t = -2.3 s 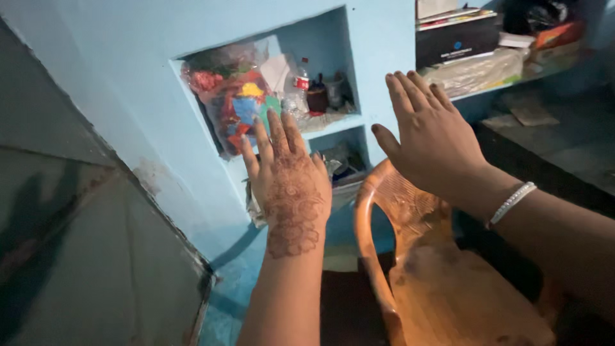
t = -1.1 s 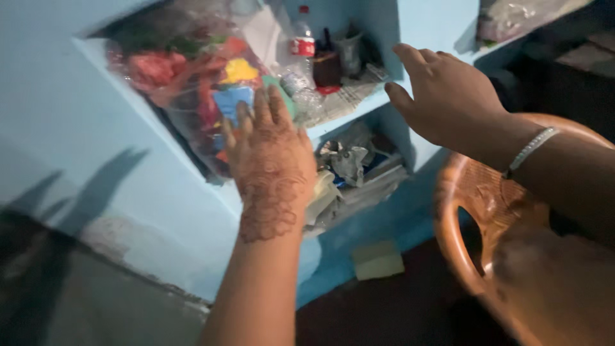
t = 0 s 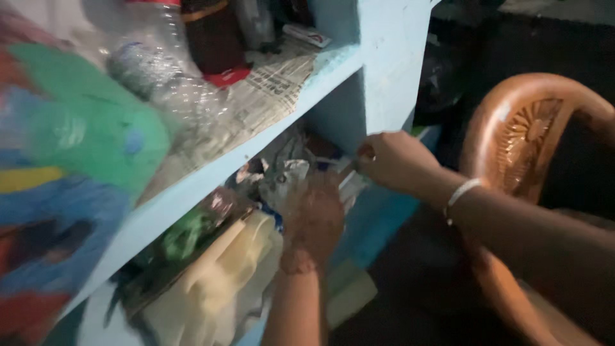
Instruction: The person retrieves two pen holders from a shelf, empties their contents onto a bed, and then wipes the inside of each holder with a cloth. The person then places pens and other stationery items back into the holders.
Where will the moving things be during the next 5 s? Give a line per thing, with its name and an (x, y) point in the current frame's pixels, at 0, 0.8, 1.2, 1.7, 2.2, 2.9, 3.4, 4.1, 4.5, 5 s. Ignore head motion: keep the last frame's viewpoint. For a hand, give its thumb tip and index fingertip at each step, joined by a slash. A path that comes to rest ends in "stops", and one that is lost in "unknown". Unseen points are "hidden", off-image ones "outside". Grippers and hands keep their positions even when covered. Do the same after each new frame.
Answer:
left hand: (336, 197)/(330, 181) (327, 82)/(320, 72) (330, 89)/(324, 62) (296, 98)/(286, 46) (265, 97)/(260, 91) (262, 107)/(259, 100) (267, 105)/(266, 107) (268, 159)/(246, 138) (303, 116)/(293, 91) outside
right hand: (360, 166)/(364, 156) (353, 98)/(350, 67) (360, 90)/(358, 64) (335, 102)/(325, 70) (334, 121)/(318, 92) (324, 118)/(301, 97) (331, 127)/(304, 103) (323, 165)/(298, 150) (313, 116)/(307, 110) outside

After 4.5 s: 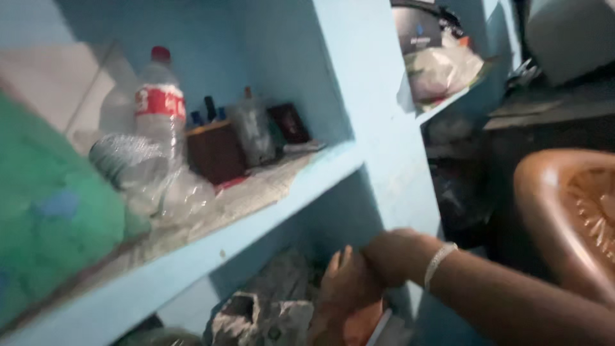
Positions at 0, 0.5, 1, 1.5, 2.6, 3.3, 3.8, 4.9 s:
brown mesh pen holder: (215, 152) (215, 152) (215, 152) (215, 152) (215, 152) (333, 183) (331, 190) (346, 195)
white translucent plastic cup: (253, 131) (253, 131) (253, 131) (253, 131) (253, 131) (370, 162) (378, 180) (365, 127)
black marker pen: (209, 108) (209, 108) (209, 108) (209, 108) (209, 108) (328, 146) (335, 160) (351, 165)
left hand: (375, 276)/(362, 248) (346, 135)/(341, 103) (352, 150)/(336, 126) (245, 185)/(227, 164) (333, 234)/(318, 199) (347, 208)/(342, 194) (345, 209)/(341, 199) (365, 209)/(348, 192)
right hand: (390, 279)/(380, 270) (377, 132)/(371, 106) (408, 124)/(379, 86) (291, 168)/(275, 124) (384, 199)/(365, 160) (390, 197)/(387, 168) (398, 183)/(401, 174) (386, 135)/(383, 124)

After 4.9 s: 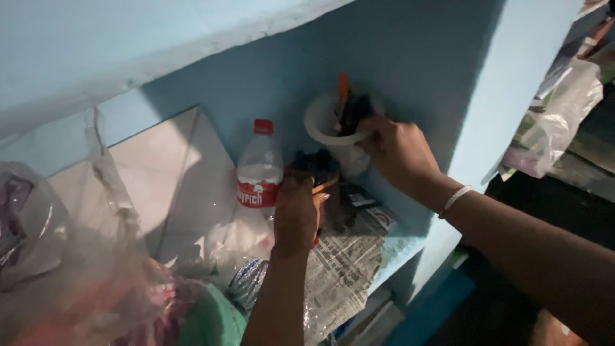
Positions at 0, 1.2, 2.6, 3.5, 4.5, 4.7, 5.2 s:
left hand: (325, 197)/(311, 179) (338, 277)/(339, 223) unknown
right hand: (360, 141)/(358, 129) (556, 254)/(537, 225) unknown

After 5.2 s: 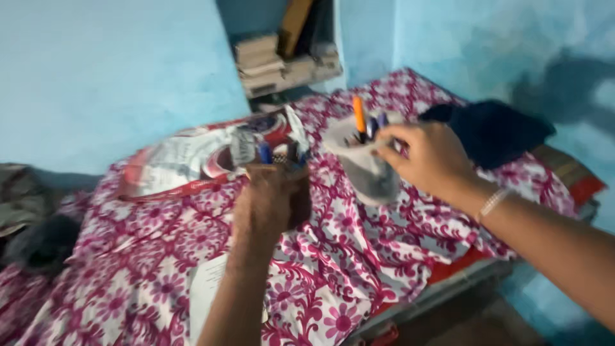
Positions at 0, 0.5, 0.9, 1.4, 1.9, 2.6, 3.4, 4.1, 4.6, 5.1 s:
brown mesh pen holder: (288, 195) (253, 146) (252, 130) (254, 147) (261, 136) (271, 111) (264, 126) (258, 137) (257, 139) (260, 133)
white translucent plastic cup: (365, 161) (348, 103) (301, 94) (278, 136) (279, 127) (274, 124) stops
black marker pen: (292, 154) (261, 107) (255, 108) (258, 139) (262, 133) hidden hidden hidden (260, 142) (266, 109)
left hand: (291, 179)/(281, 173) (262, 141)/(255, 122) (258, 129)/(253, 113) (261, 152)/(256, 143) (266, 145)/(259, 132) (285, 125)/(274, 119) (268, 118)/(265, 120) (264, 142)/(246, 119) (264, 144)/(238, 127) (269, 142)/(239, 129)
right hand: (379, 151)/(382, 141) (371, 93)/(372, 86) (318, 84)/(319, 78) (288, 137)/(287, 132) (294, 133)/(289, 122) (305, 96)/(297, 89) (294, 89)/(287, 84) (266, 133)/(258, 123) (265, 138)/(257, 137) (271, 96)/(268, 101)

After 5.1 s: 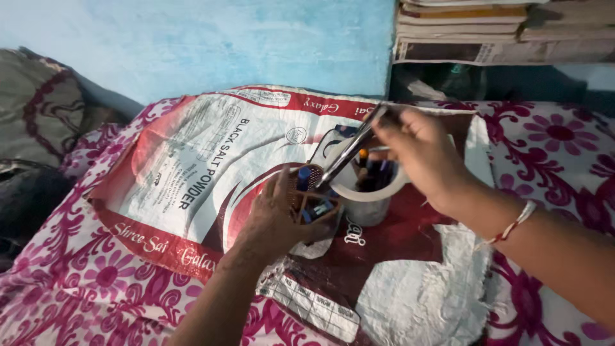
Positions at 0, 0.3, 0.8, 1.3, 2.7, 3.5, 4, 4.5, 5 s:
brown mesh pen holder: (313, 210) (309, 234) (307, 205) (284, 204) (264, 191) (203, 192) stops
white translucent plastic cup: (367, 187) (367, 187) (367, 187) (367, 187) (367, 187) (355, 185) (382, 210) (364, 163) (264, 133)
black marker pen: (354, 146) (428, 148) (330, 152) (295, 110) hidden (269, 174) stops
dark blue floral cloth: (348, 135) (348, 135) (348, 135) (348, 135) (348, 135) (348, 135) (348, 135) (366, 142) (377, 147)
left hand: (330, 232)/(280, 164) (311, 213)/(306, 192) (308, 201)/(270, 166) (266, 181)/(283, 182) (230, 162)/(263, 181) (333, 229)/(294, 163) (341, 175)/(377, 193) (299, 129)/(348, 159) (282, 150)/(244, 130)
right hand: (381, 124)/(368, 128) (462, 93)/(443, 102) (341, 146)/(337, 112) (303, 111)/(306, 81) (293, 222)/(261, 137) (363, 220)/(383, 135) (361, 161)/(379, 173) (344, 108)/(361, 135) (365, 149)/(372, 122)

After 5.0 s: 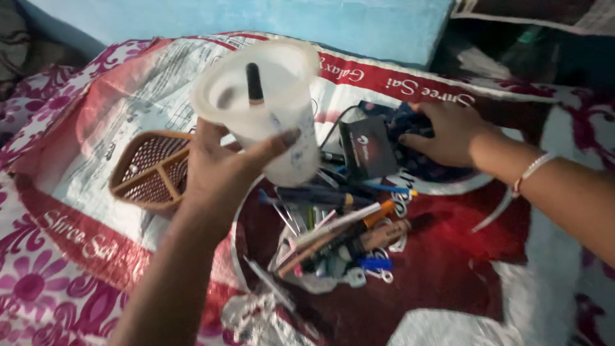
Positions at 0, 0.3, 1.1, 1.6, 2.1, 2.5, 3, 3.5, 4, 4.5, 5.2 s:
white translucent plastic cup: (264, 111) (249, 63) (324, 114) (355, 119) (290, 128) (308, 120) (341, 116) (421, 151) (315, 137) (411, 158) (444, 152)
dark blue floral cloth: (423, 144) (419, 140) (416, 169) (426, 156) (451, 151) (456, 179) (475, 120) (492, 186) (469, 129) (483, 101) (454, 218)
beige makeup tube with black cap: (256, 91) (266, 88) hidden hidden hidden (298, 120) (357, 126) (413, 148) (385, 188) hidden hidden
left hand: (289, 144)/(234, 103) (293, 101)/(216, 64) (303, 151)/(282, 109) (342, 155)/(310, 102) (344, 176)/(274, 158) (365, 160)/(305, 150) (369, 180)/(303, 152) (420, 169)/(394, 111) (325, 155)/(396, 103) (414, 182)/(397, 116) (405, 115)/(368, 103)
right hand: (400, 142)/(413, 104) (407, 115)/(421, 113) (426, 147)/(425, 143) (425, 129)/(424, 131) (423, 149)/(443, 138) (443, 150)/(450, 134) (445, 167)/(430, 153) (461, 146)/(452, 131) (432, 184)/(422, 164) (520, 72)/(502, 59) (460, 150)/(434, 168)

